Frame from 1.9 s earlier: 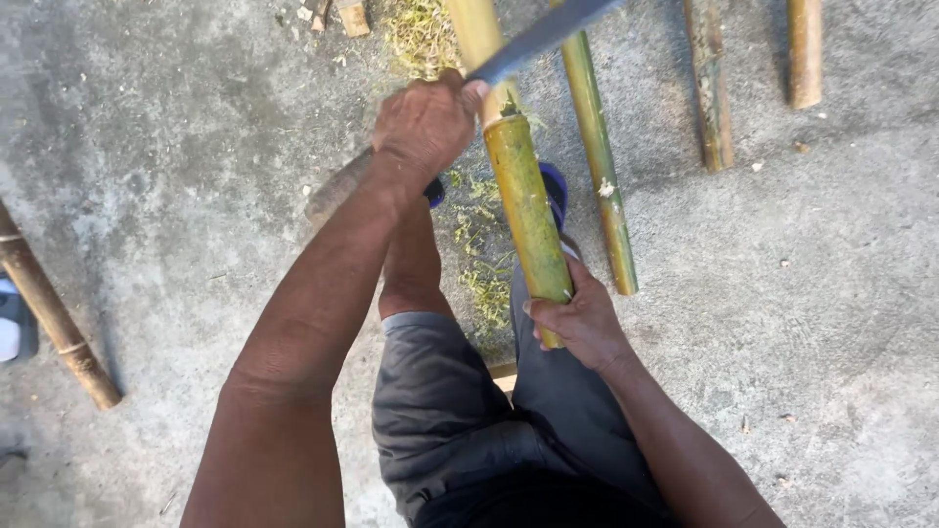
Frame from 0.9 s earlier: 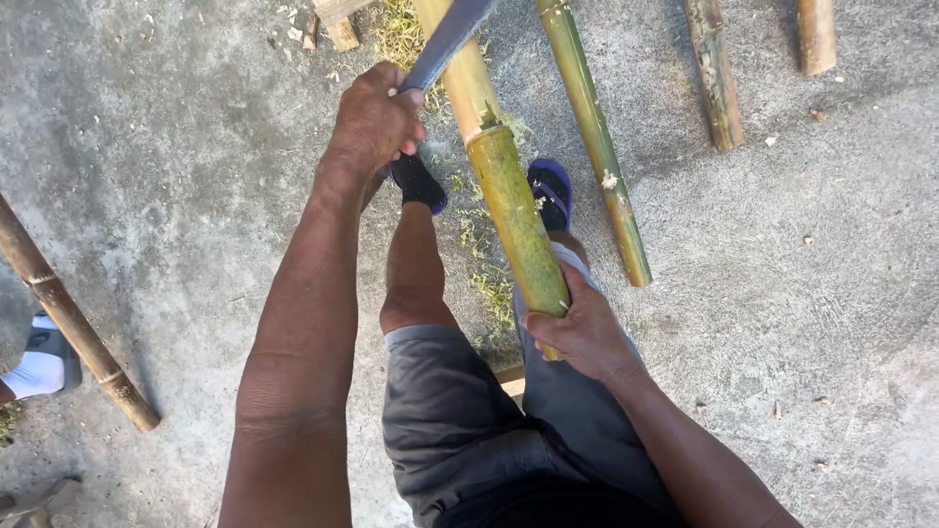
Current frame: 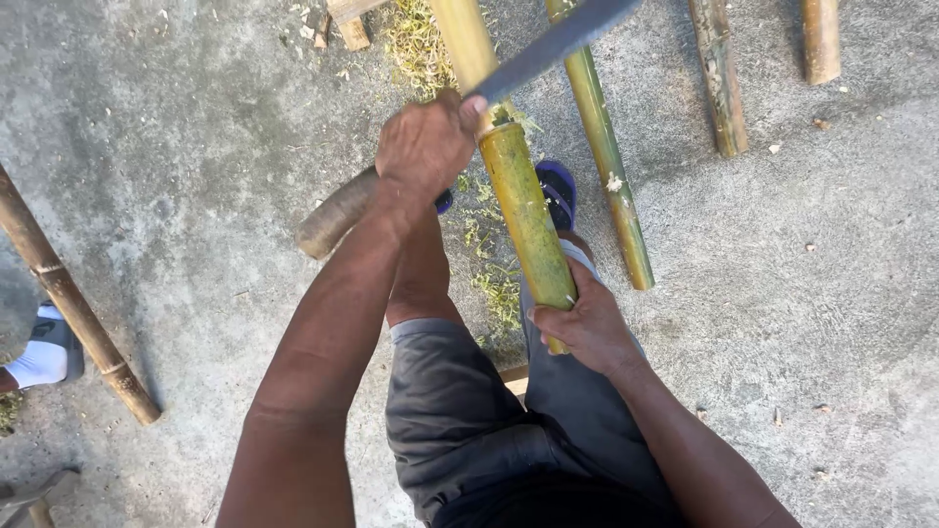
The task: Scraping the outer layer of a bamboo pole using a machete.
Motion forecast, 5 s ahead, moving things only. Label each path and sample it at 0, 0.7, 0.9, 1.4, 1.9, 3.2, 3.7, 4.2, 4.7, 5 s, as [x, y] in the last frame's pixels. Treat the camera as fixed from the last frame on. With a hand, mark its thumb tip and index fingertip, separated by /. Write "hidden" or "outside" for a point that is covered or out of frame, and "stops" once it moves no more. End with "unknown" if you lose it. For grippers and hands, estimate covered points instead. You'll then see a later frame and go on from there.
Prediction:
machete with wooden handle: [493, 88] [466, 36] [495, 96] [466, 58] [462, 61] [441, 3] [472, 74] [498, 141] [475, 97] [449, 28]
left hand: [476, 96]/[450, 118] [458, 58]/[438, 88] [473, 108]/[447, 125] [454, 78]/[439, 102] [449, 83]/[430, 106] [426, 7]/[411, 40] [452, 77]/[434, 103] [476, 123]/[454, 142] [464, 110]/[440, 124] [433, 37]/[421, 69]

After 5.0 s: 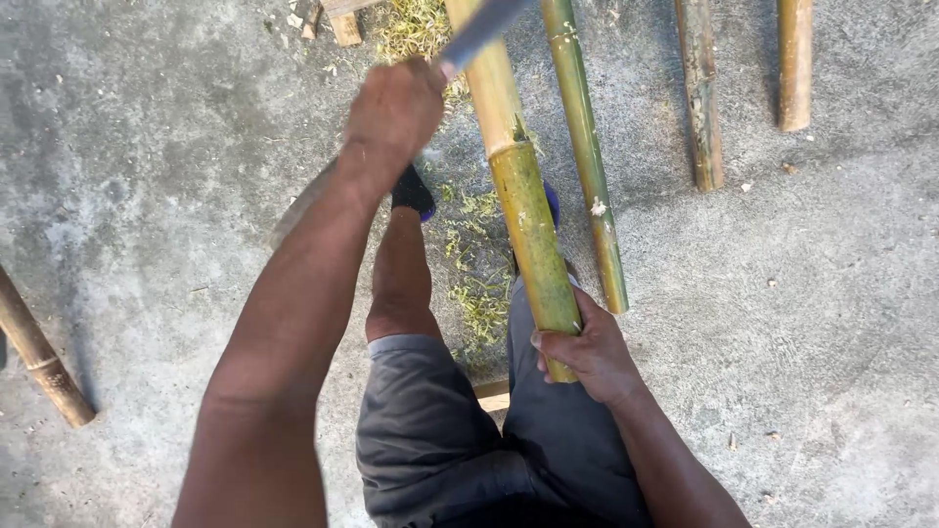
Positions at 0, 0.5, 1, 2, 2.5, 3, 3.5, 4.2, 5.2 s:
machete with wooden handle: [458, 51] [470, 50] [489, 149] [490, 74] [485, 79] [498, 117] [499, 104] [511, 134] [479, 71]
thick, partly scraped yellow-green bamboo pole: [515, 167] [519, 164] [519, 169] [524, 168] [516, 169] [518, 166] [522, 168] [528, 171] [529, 145]
left hand: [442, 59]/[423, 87] [456, 64]/[450, 99] [475, 159]/[451, 181] [467, 68]/[441, 91] [479, 101]/[451, 118] [488, 136]/[456, 147] [468, 105]/[447, 126] [498, 154]/[471, 161] [475, 98]/[459, 122]
right hand: [534, 339]/[542, 288] [538, 337]/[546, 286] [539, 331]/[558, 267] [540, 334]/[559, 268] [533, 334]/[552, 270] [536, 331]/[551, 264] [538, 333]/[556, 268] [544, 330]/[560, 264] [543, 313]/[559, 259]

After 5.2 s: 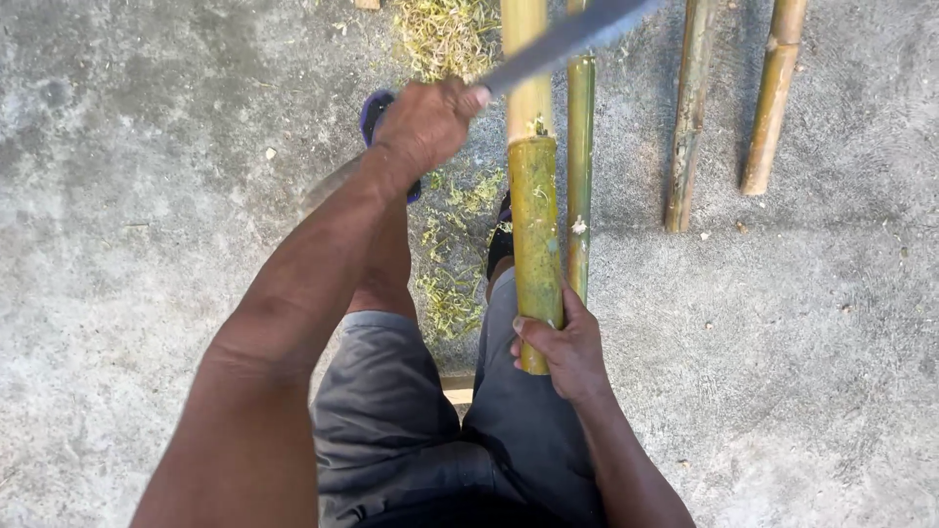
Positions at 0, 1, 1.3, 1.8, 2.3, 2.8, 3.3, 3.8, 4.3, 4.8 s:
machete with wooden handle: [499, 81] [499, 37] [500, 90] [522, 100] [509, 76] [512, 91] [507, 81] [520, 108] [512, 45] [529, 133]
left hand: [491, 105]/[467, 124] [485, 51]/[461, 69] [484, 84]/[448, 102] [501, 98]/[473, 107] [499, 101]/[467, 114] [494, 100]/[465, 119] [491, 94]/[465, 118] [502, 105]/[466, 115] [505, 64]/[469, 82] [512, 109]/[478, 121]

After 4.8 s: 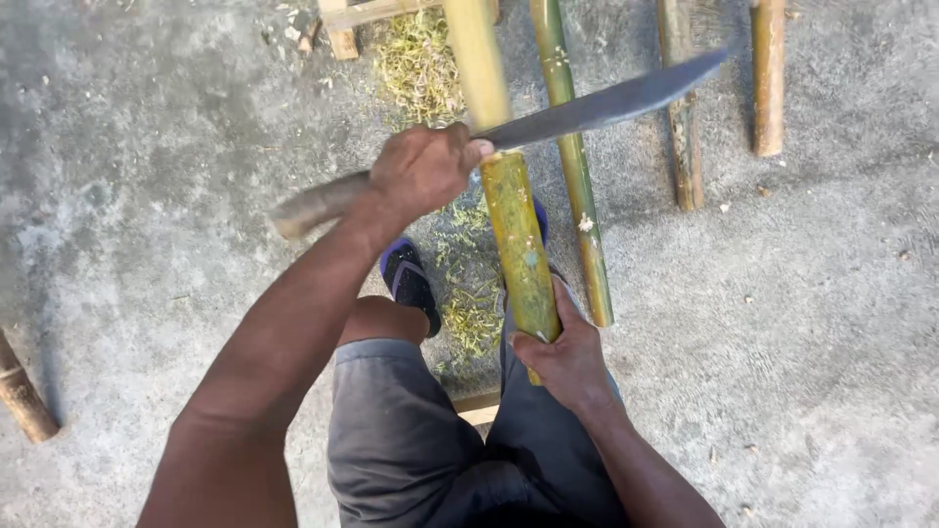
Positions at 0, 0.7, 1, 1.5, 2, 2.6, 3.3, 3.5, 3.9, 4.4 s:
machete with wooden handle: [502, 136] [469, 87] [472, 94] [476, 86] [486, 128] [480, 98] [500, 170] [471, 92] [483, 112] [489, 121]
left hand: [479, 117]/[452, 134] [463, 108]/[445, 130] [459, 101]/[433, 126] [465, 100]/[442, 119] [476, 139]/[444, 151] [460, 113]/[440, 133] [482, 163]/[454, 175] [457, 120]/[440, 133] [470, 128]/[445, 147] [477, 134]/[447, 158]

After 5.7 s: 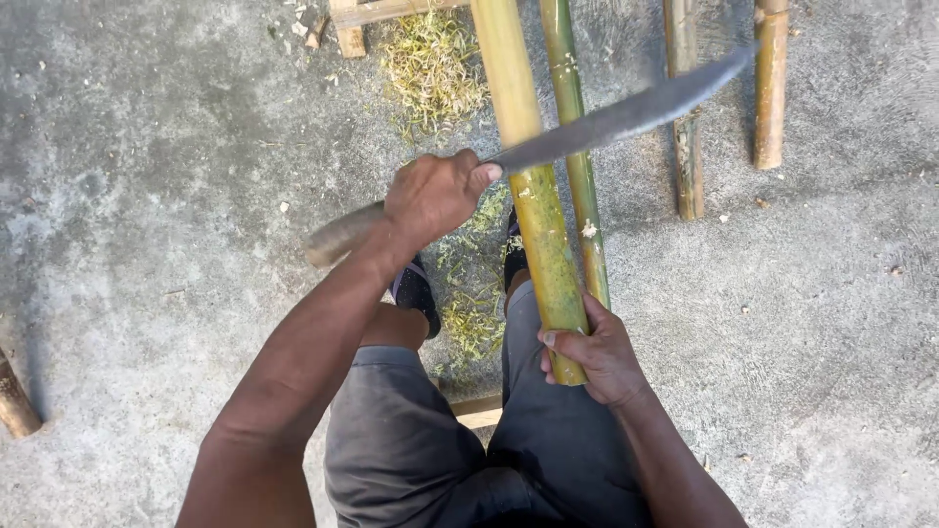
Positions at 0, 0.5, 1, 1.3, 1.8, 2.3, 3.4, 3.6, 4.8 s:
machete with wooden handle: [512, 158] [504, 148] [505, 144] [484, 111] [480, 114] [498, 138] [456, 196] [418, 227] [412, 238]
thick, partly scraped yellow-green bamboo pole: [533, 182] [526, 182] [525, 175] [520, 171] [518, 170] [515, 166] [526, 142] [536, 135] [537, 138]
left hand: [491, 155]/[467, 169] [490, 148]/[462, 162] [481, 149]/[458, 163] [472, 121]/[449, 148] [475, 134]/[453, 154] [482, 150]/[460, 166] [446, 217]/[450, 246] [415, 249]/[427, 271] [414, 261]/[416, 275]
right hand: [546, 337]/[553, 286] [531, 344]/[555, 279] [531, 337]/[554, 271] [524, 331]/[563, 264] [518, 328]/[560, 264] [518, 322]/[559, 257] [525, 298]/[563, 236] [535, 307]/[551, 256] [529, 310]/[540, 277]

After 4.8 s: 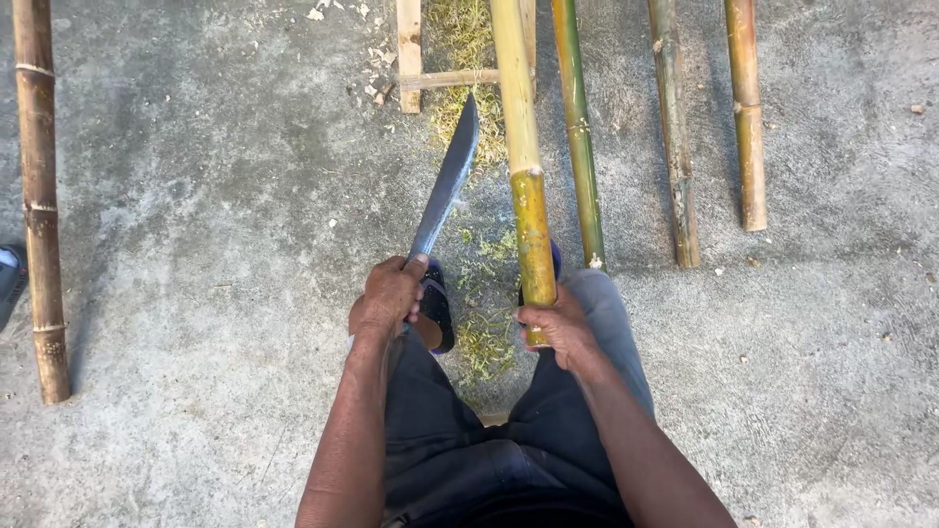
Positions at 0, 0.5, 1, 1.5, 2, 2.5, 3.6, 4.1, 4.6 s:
machete with wooden handle: [423, 242] [462, 223] [461, 254] [443, 257] [484, 177] [458, 119] [482, 147] [483, 186] [481, 191]
thick, partly scraped yellow-green bamboo pole: [527, 175] [512, 201] [509, 217] [515, 145] [518, 165] [518, 169] [520, 177] [517, 189] [519, 200]
left hand: [422, 260]/[422, 276] [467, 236]/[467, 253] [470, 263]/[471, 279] [455, 271]/[453, 288] [473, 185]/[469, 212] [455, 131]/[448, 153] [476, 152]/[467, 177] [480, 196]/[469, 206] [478, 195]/[472, 214]
right hand: [515, 314]/[527, 293] [506, 347]/[517, 325] [507, 354]/[523, 327] [504, 259]/[522, 244] [514, 266]/[540, 226] [518, 285]/[546, 244] [521, 288]/[550, 249] [513, 294]/[528, 277] [513, 290]/[528, 282]

